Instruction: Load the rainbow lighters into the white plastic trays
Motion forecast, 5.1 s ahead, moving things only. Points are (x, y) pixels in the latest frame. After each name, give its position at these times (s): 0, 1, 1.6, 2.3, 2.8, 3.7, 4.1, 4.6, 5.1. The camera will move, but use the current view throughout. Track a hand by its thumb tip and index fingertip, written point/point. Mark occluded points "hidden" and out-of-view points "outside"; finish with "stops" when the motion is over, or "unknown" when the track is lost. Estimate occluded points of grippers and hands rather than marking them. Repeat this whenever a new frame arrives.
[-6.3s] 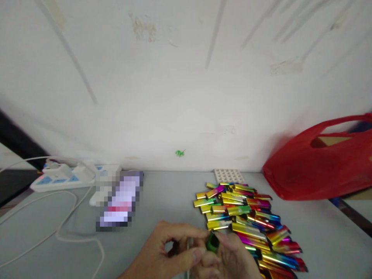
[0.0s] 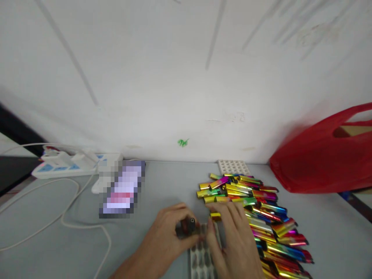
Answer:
red and gold lighter: (217, 216) (206, 210) (210, 202) (231, 237) (234, 223) (235, 225) (238, 230) (235, 226) (226, 217)
right hand: (212, 221)/(205, 208) (219, 213)/(205, 203) (217, 210)/(206, 197) (224, 206)/(221, 228) (228, 214)/(228, 241) (226, 219)/(231, 257) (224, 223)/(233, 256) (220, 219)/(225, 251) (229, 204)/(217, 225)

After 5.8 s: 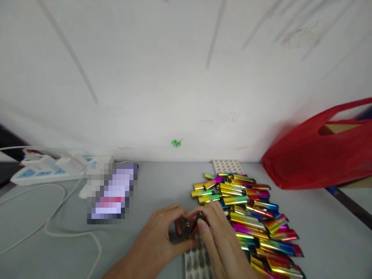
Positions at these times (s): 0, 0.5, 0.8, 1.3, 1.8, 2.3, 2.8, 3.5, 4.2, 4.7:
red and gold lighter: (199, 219) (194, 228) stops
magenta and gold lighter: hidden hidden hidden (203, 208) (201, 204) (212, 205) (214, 208) (218, 213) (223, 225) (220, 227)
right hand: (200, 222)/(187, 219) (204, 223)/(193, 213) (217, 205)/(207, 181) (208, 207)/(195, 197) (204, 209)/(193, 200) (202, 204)/(204, 198) unknown

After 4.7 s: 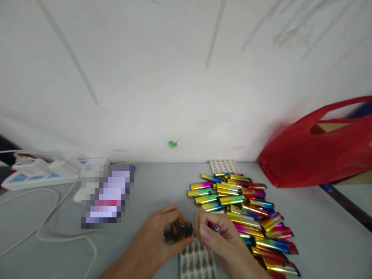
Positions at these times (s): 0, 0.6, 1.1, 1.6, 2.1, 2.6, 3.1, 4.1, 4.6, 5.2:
magenta and gold lighter: (214, 228) (214, 222) (202, 221) (192, 228) (186, 233) stops
green and gold lighter: (206, 199) (206, 199) (206, 199) (206, 199) (206, 199) (191, 205) (190, 213) (191, 215) (201, 213) (208, 218)
white plastic tray: (197, 255) (197, 254) (198, 254) (194, 258) (194, 254) (189, 254) (188, 257) stops
left hand: (189, 238)/(184, 239) (191, 238)/(187, 237) (190, 241)/(190, 235) (196, 242)/(197, 235) (193, 241)/(196, 232) (186, 241)/(192, 233) (184, 250)/(187, 242) (186, 250)/(187, 242) (187, 249)/(185, 245) (188, 247)/(186, 243)
right hand: (200, 225)/(207, 250) (204, 219)/(208, 241) (202, 213)/(194, 225) (189, 229)/(190, 234) (208, 210)/(199, 198) (201, 218)/(187, 210) (202, 217)/(184, 209) (201, 214)/(193, 217) (198, 209)/(196, 206) (202, 209)/(197, 213)

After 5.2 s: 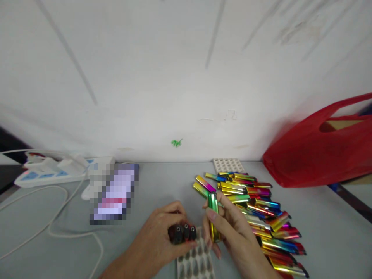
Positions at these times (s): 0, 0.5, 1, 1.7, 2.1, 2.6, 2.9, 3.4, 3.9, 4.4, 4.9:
green and gold lighter: (213, 216) (220, 219) (226, 224) (228, 218) (229, 215) (214, 217) (208, 224) (196, 226) (192, 219) stops
orange and gold lighter: hidden hidden hidden hidden hidden hidden hidden hidden (216, 218) (215, 207) (210, 193)
left hand: (193, 245)/(190, 241) (194, 245)/(192, 239) (195, 244)/(193, 237) (194, 245)/(192, 238) (193, 245)/(195, 236) (194, 244)/(194, 237) (192, 238)/(193, 233) (200, 238)/(200, 227) (196, 234)/(198, 227) (195, 231)/(197, 225) (193, 226)/(194, 220)
right hand: (207, 207)/(202, 211) (222, 209)/(224, 244) (226, 219)/(231, 254) (218, 215)/(227, 243) (223, 206)/(229, 238) (216, 202)/(205, 225) (206, 208)/(193, 218) (199, 225)/(190, 220) (220, 223)/(211, 221) (212, 204)/(215, 206) (215, 197)/(207, 186)

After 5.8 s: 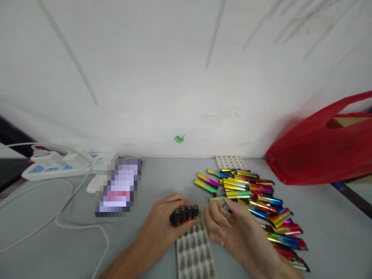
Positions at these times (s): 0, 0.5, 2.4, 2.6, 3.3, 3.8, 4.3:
orange and gold lighter: (226, 208) (233, 211) hidden (218, 219) (209, 212) (205, 213) (205, 213)
left hand: (195, 222)/(195, 217) (195, 220)/(196, 217) (195, 220)/(196, 216) (197, 222)/(198, 218) (201, 226)/(202, 213) (202, 225)/(205, 216) (201, 224)/(202, 216)
right hand: (225, 195)/(228, 230) (226, 207)/(232, 240) unknown

